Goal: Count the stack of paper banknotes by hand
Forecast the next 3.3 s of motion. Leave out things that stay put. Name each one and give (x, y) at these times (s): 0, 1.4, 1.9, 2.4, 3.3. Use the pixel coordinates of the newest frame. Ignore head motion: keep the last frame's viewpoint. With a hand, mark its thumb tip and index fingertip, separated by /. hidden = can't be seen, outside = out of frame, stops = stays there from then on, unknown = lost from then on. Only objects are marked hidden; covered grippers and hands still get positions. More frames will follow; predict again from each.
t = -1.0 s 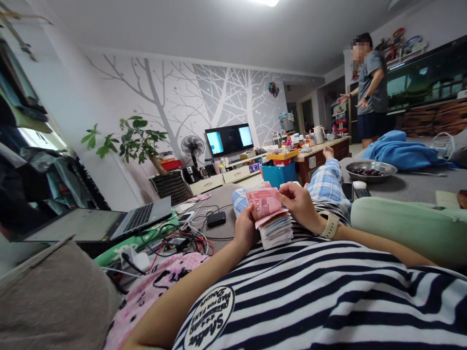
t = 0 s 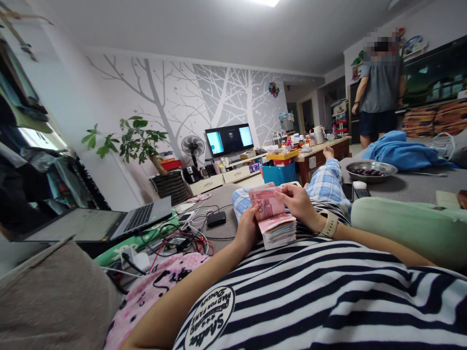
stack of pink banknotes: (273, 216) (283, 191) (279, 201) (278, 203) (284, 202)
left hand: (259, 205)/(264, 206) (269, 181)/(271, 181) (267, 190)/(270, 186) (264, 191)/(266, 188) (269, 190)/(271, 191)
right hand: (275, 193)/(283, 200) (283, 163)/(291, 169) (283, 181)/(285, 184) (289, 186)/(291, 196) (285, 178)/(291, 183)

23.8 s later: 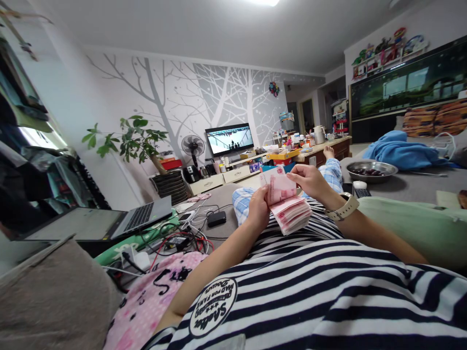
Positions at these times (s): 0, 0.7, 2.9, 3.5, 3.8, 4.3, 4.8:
stack of pink banknotes: (285, 200) (285, 199) (278, 196) (274, 178) (281, 174) (277, 179) (278, 185)
left hand: (269, 185)/(273, 186) (265, 186)/(271, 187) (262, 179)/(274, 174) (264, 178)/(276, 172) (276, 184)/(273, 171) (280, 191)/(273, 175) (277, 193)/(270, 179)
right hand: (286, 174)/(292, 181) (285, 176)/(290, 182) (286, 196)/(277, 192) (286, 184)/(276, 178) (285, 183)/(281, 177) (283, 182)/(281, 174) (279, 182)/(278, 179)

